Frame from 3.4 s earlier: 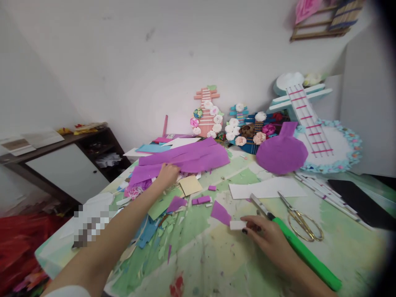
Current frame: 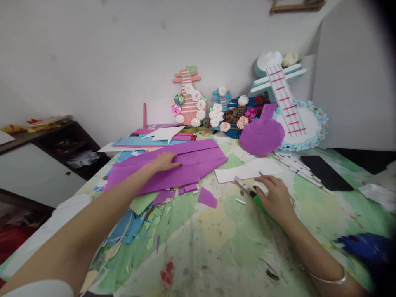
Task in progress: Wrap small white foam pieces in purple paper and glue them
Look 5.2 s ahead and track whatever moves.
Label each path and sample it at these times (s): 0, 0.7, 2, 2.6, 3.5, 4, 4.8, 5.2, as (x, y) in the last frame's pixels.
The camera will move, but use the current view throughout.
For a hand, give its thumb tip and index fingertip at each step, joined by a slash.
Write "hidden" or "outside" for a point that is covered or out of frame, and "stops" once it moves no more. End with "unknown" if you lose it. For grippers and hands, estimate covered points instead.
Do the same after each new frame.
large purple paper sheet: hidden (161, 178) (163, 200) (159, 205) (163, 201) stops
small white foam piece: (260, 187) (244, 194) (218, 200) (216, 204) (213, 210) (208, 207) (207, 206) (218, 200)
right hand: (258, 187)/(255, 181) (251, 192)/(245, 191) (217, 212)/(214, 200) (264, 190)/(262, 188) (217, 210)/(212, 203) (212, 207)/(207, 203) (210, 209)/(206, 200) (219, 196)/(218, 194)

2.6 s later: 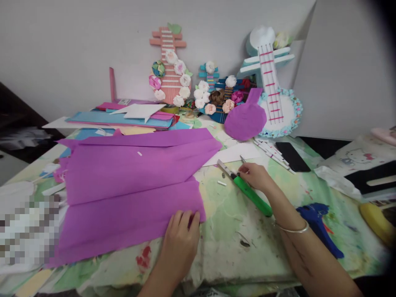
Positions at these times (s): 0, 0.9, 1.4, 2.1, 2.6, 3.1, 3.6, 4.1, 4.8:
large purple paper sheet: (133, 190) (139, 185) (137, 185) (137, 185) (138, 183) (140, 179) (139, 174) (148, 159) (150, 160)
small white foam piece: (198, 186) (195, 192) (190, 190) (189, 188) (200, 182) (221, 170) (230, 173) (230, 173) hidden
green utility knife: (245, 188) (245, 188) (245, 188) (245, 188) (245, 188) (243, 185) (241, 183) (256, 186) (208, 172)
left hand: (193, 224)/(198, 214) (196, 228)/(198, 214) (189, 214)/(189, 197) (190, 209)/(189, 195) (197, 223)/(197, 212) (188, 218)/(192, 216) (168, 203)/(174, 202) (170, 149)/(171, 151) (165, 144)/(166, 146)
right hand: (244, 171)/(242, 170) (199, 192)/(194, 185) (194, 189)/(189, 185) (191, 191)/(188, 183) (201, 178)/(201, 176) (219, 168)/(214, 167) (239, 189)/(242, 185) (250, 178)/(246, 175) (208, 177)/(201, 169)

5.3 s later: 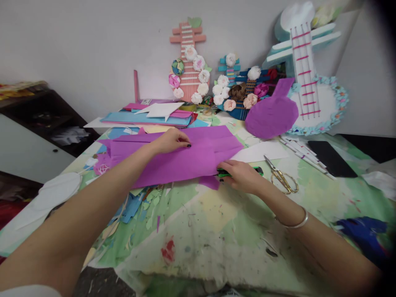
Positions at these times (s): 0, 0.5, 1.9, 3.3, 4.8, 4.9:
green utility knife: (232, 172) (230, 168) (225, 165) (232, 171) (228, 174) (228, 174)
left hand: (189, 146)/(190, 146) (188, 151)/(190, 143) (193, 168)/(196, 167) (197, 167)/(198, 167) (178, 171)/(178, 172) (178, 171)/(178, 172)
right hand: (226, 177)/(218, 172) (223, 171)/(214, 165) (218, 169)/(212, 163) (220, 173)/(221, 171) (218, 175)/(216, 169) (218, 176)/(216, 169)

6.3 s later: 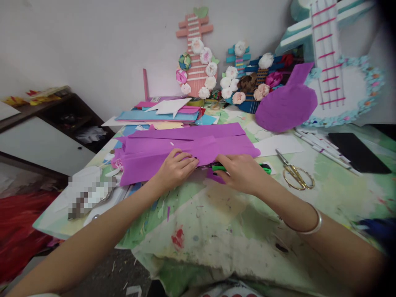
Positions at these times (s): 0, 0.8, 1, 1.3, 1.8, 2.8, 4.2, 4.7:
large purple paper sheet: (184, 150) (185, 150) (185, 150) (184, 150) (184, 155) (189, 151) (185, 166) (186, 186)
green utility knife: (229, 168) (233, 169) (239, 172) (256, 173) (307, 184) stops
left hand: (194, 166)/(200, 163) (196, 164)/(198, 163) (196, 165)/(199, 164) (194, 166)/(197, 166) (193, 169)/(196, 168) (195, 140)/(191, 141) (154, 219)/(164, 216) (178, 255)/(185, 253)
right hand: (218, 170)/(220, 166) (221, 171)/(224, 169) (226, 174)/(229, 171) (244, 175)/(244, 168) (302, 169)/(304, 167) (215, 167)/(218, 160) (204, 180)/(202, 176) (208, 205)/(204, 210)

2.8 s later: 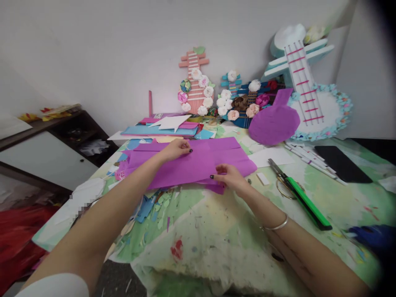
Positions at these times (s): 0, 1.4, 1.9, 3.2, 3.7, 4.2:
large purple paper sheet: (189, 163) (185, 176) (185, 195) (182, 186) stops
left hand: (194, 152)/(190, 154) (158, 222)/(167, 219) (176, 265)/(184, 261) (175, 259)/(177, 267) (175, 256)/(174, 267) (176, 258)/(180, 247)
right hand: (212, 177)/(215, 171) (202, 189)/(200, 185) (206, 214)/(202, 219) (194, 209)/(196, 211) stops

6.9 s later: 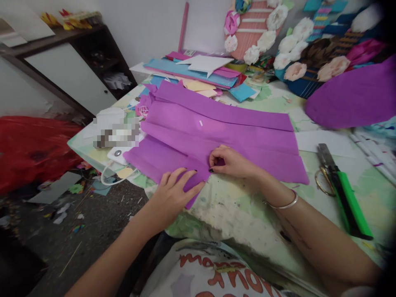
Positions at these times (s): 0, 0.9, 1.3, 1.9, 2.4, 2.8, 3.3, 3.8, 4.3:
left hand: (178, 194)/(201, 184) (179, 216)/(194, 204) (172, 223)/(188, 212) (197, 193)/(205, 185) (194, 193)/(207, 184) (195, 193)/(207, 185) (195, 192)/(206, 183) (194, 193)/(208, 177) (195, 193)/(208, 176)
right hand: (212, 168)/(213, 169) (211, 168)/(214, 169) (212, 168)/(214, 169) (212, 169)/(214, 169) (207, 179)/(210, 169) (211, 173)/(212, 166) (216, 169)/(214, 164) (222, 166)/(216, 162) (213, 167)/(213, 165)

